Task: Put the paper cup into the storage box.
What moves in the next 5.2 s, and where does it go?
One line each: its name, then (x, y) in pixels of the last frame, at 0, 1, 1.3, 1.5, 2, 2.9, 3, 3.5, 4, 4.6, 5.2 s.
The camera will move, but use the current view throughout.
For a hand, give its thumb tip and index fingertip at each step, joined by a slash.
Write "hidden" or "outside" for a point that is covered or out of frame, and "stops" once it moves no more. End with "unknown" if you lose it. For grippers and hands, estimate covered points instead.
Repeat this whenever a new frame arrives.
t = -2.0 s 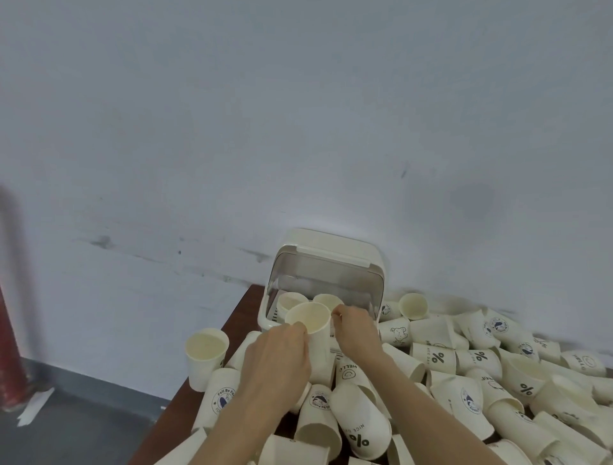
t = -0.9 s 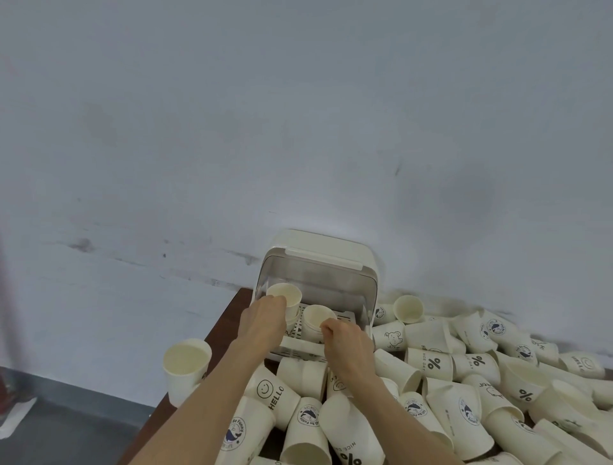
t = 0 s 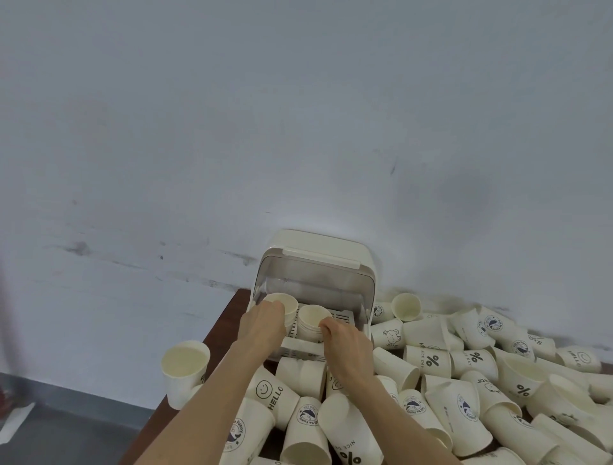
HELLO smiley paper cup: (426, 333) (426, 333) (426, 333) (426, 333) (426, 333) (426, 333) (426, 333) (426, 333) (435, 332) (469, 342) (475, 363)
paper cup with percent sign: (520, 381) (520, 381) (520, 381) (520, 381) (520, 381) (520, 381) (520, 381) (520, 381) (520, 381) (513, 367) (512, 367)
left hand: (271, 319)/(276, 315) (286, 338)/(285, 336) (323, 368)/(319, 364) (348, 377)/(344, 370) (372, 391)/(366, 375) (426, 395)/(418, 386) (436, 397)/(428, 388) (446, 360)/(444, 357) (434, 346)/(439, 334) (476, 348)/(472, 339) (485, 359)/(473, 359)
right hand: (327, 322)/(322, 325) (344, 335)/(331, 320) (365, 347)/(352, 332) (386, 362)/(371, 346) (422, 391)/(403, 375) (482, 420)/(461, 399) (487, 420)/(467, 399) (518, 402)/(498, 383) (524, 399)/(506, 383) (535, 386)/(523, 379) (536, 383)/(527, 380)

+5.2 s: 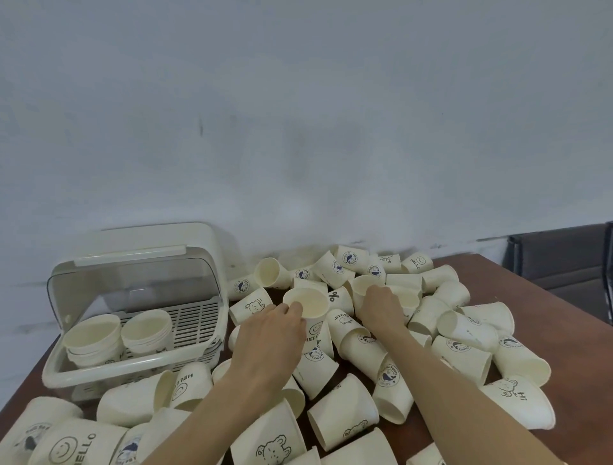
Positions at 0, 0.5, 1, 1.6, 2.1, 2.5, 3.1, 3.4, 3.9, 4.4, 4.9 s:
HELLO smiley paper cup: (307, 310) (283, 313) (230, 338) (177, 361) (123, 380) (78, 387) (6, 380) (4, 351) (45, 299) (86, 335) (94, 335)
paper cup with percent sign: (366, 292) (348, 278) (303, 310) (263, 333) (211, 341) (166, 312) (152, 313) (151, 325) (144, 328) stops
left hand: (304, 306)/(299, 309) (278, 315)/(275, 318) (220, 344)/(219, 353) (158, 368)/(157, 379) (97, 386)/(97, 396) (42, 394)/(48, 404) outside outside (10, 310)/(22, 318) (53, 354)/(70, 353) (63, 354)/(72, 353)
right hand: (375, 302)/(371, 301) (361, 294)/(357, 301) (309, 322)/(306, 328) (263, 352)/(267, 360) (200, 358)/(206, 368) (151, 326)/(159, 335) (152, 322)/(156, 326) (158, 337)/(157, 337) (145, 346)/(142, 350) (149, 348)/(148, 348) (149, 345)/(149, 343)

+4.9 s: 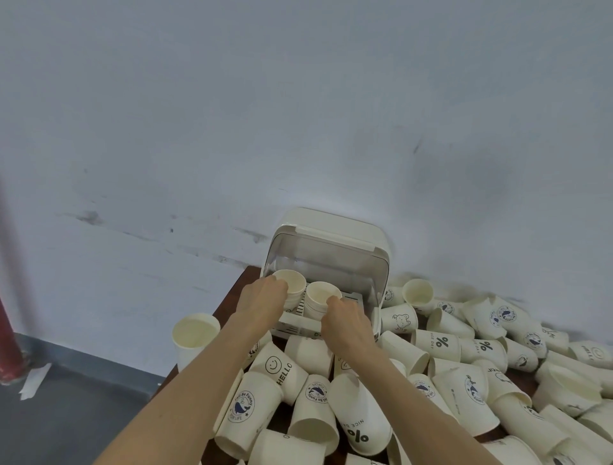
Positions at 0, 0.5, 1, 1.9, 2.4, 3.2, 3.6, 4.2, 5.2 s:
white paper cup: (419, 295) (419, 295) (419, 295) (419, 295) (419, 295) (419, 295) (419, 295) (423, 294) (443, 311)
paper cup with blue logo: (482, 317) (482, 317) (482, 317) (482, 317) (482, 317) (482, 317) (482, 317) (482, 317) (476, 305)
left hand: (273, 292)/(276, 295) (274, 298)/(279, 287) (301, 304)/(300, 292) (388, 379)/(390, 363) (422, 392)/(423, 376) (463, 358)/(460, 351) (439, 316)/(435, 313) (425, 302)/(424, 300) (448, 303)/(439, 309)
right hand: (334, 315)/(331, 313) (337, 318)/(334, 310) (363, 332)/(354, 319) (439, 399)/(432, 368) (462, 413)/(454, 380) (495, 386)/(486, 358) (494, 343)/(487, 333) (505, 327)/(501, 319) (488, 312)/(483, 308)

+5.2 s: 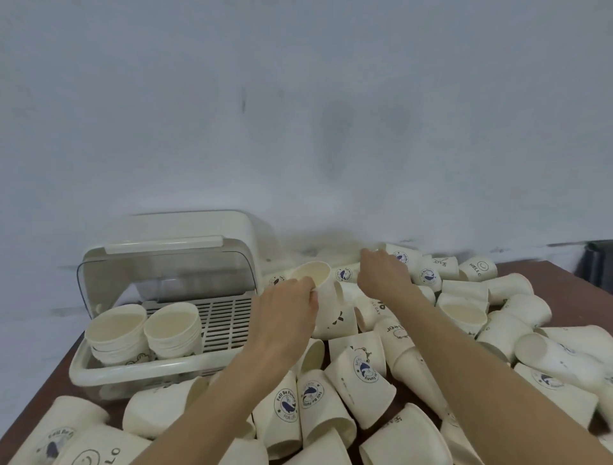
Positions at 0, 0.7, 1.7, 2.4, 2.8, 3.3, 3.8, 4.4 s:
white paper cup: (317, 290) (302, 297) (169, 369) (46, 359) (52, 307) (93, 300) (112, 328) (113, 328)
paper cup with blue logo: (370, 261) (366, 252) (239, 338) (167, 295) (171, 316) (171, 328) stops
left hand: (313, 282)/(310, 290) (296, 285)/(293, 291) (135, 358)/(148, 358) outside/(10, 360) outside/(18, 322) (50, 322)/(70, 314) (74, 364)/(97, 343) (99, 374)/(106, 354)
right hand: (371, 269)/(367, 266) (384, 266)/(373, 266) (247, 345)/(248, 344) (174, 296)/(180, 298) (191, 323)/(184, 329) (192, 347)/(184, 346) (195, 355)/(183, 319) (186, 380)/(170, 350)

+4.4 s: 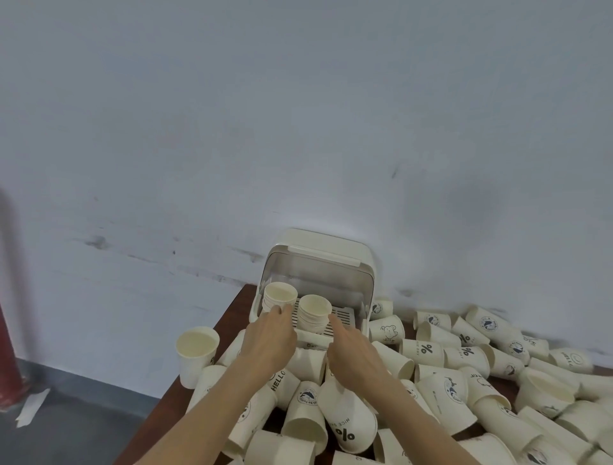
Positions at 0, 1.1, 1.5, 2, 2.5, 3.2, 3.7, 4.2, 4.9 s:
paper cup with line drawing: (473, 463) (473, 463) (473, 463) (473, 463) (473, 463) outside (524, 457) (522, 453) (464, 398)
paper cup with blue logo: (558, 438) (558, 438) (558, 438) (558, 438) (558, 438) (558, 438) (558, 435) (560, 436) (496, 401)
left hand: (289, 321)/(290, 311) (384, 382)/(385, 361) (415, 402)/(415, 383) (445, 410)/(445, 391) (457, 417)/(478, 420) (498, 449)/(501, 447) (525, 435)/(526, 431) (528, 421)/(524, 417) (463, 370)/(458, 369)
right hand: (336, 345)/(326, 323) (424, 406)/(415, 372) (460, 426)/(453, 387) (497, 435)/(485, 401) outside/(543, 427) outside/(572, 445) outside outside (531, 398)/(518, 394)

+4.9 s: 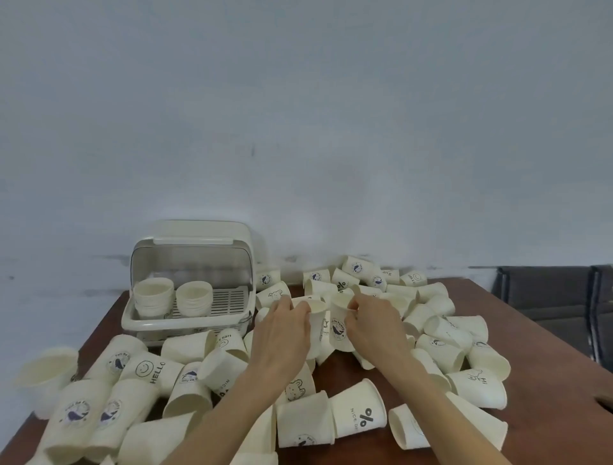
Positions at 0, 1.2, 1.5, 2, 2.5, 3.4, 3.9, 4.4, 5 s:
paper cup with line drawing: (312, 326) (139, 291) (132, 286) (139, 260) (147, 263) (160, 292) (150, 290) (155, 299) (155, 299)
paper cup with blue logo: (343, 321) (195, 265) (191, 285) (193, 293) stops
left hand: (306, 305)/(307, 306) (122, 285)/(122, 293) (108, 280)/(108, 287) (121, 256)/(122, 261) (132, 271)/(134, 268) (150, 294)/(152, 295) (153, 299)/(152, 287) (215, 310)/(212, 302) (265, 346)/(262, 331)
right hand: (357, 310)/(352, 310) (205, 263)/(203, 266) (205, 281)/(201, 284) (199, 293)/(198, 299) (197, 296)/(196, 302) (203, 301)/(200, 306) (213, 308)/(206, 302) (254, 314)/(248, 308) (316, 344)/(304, 330)

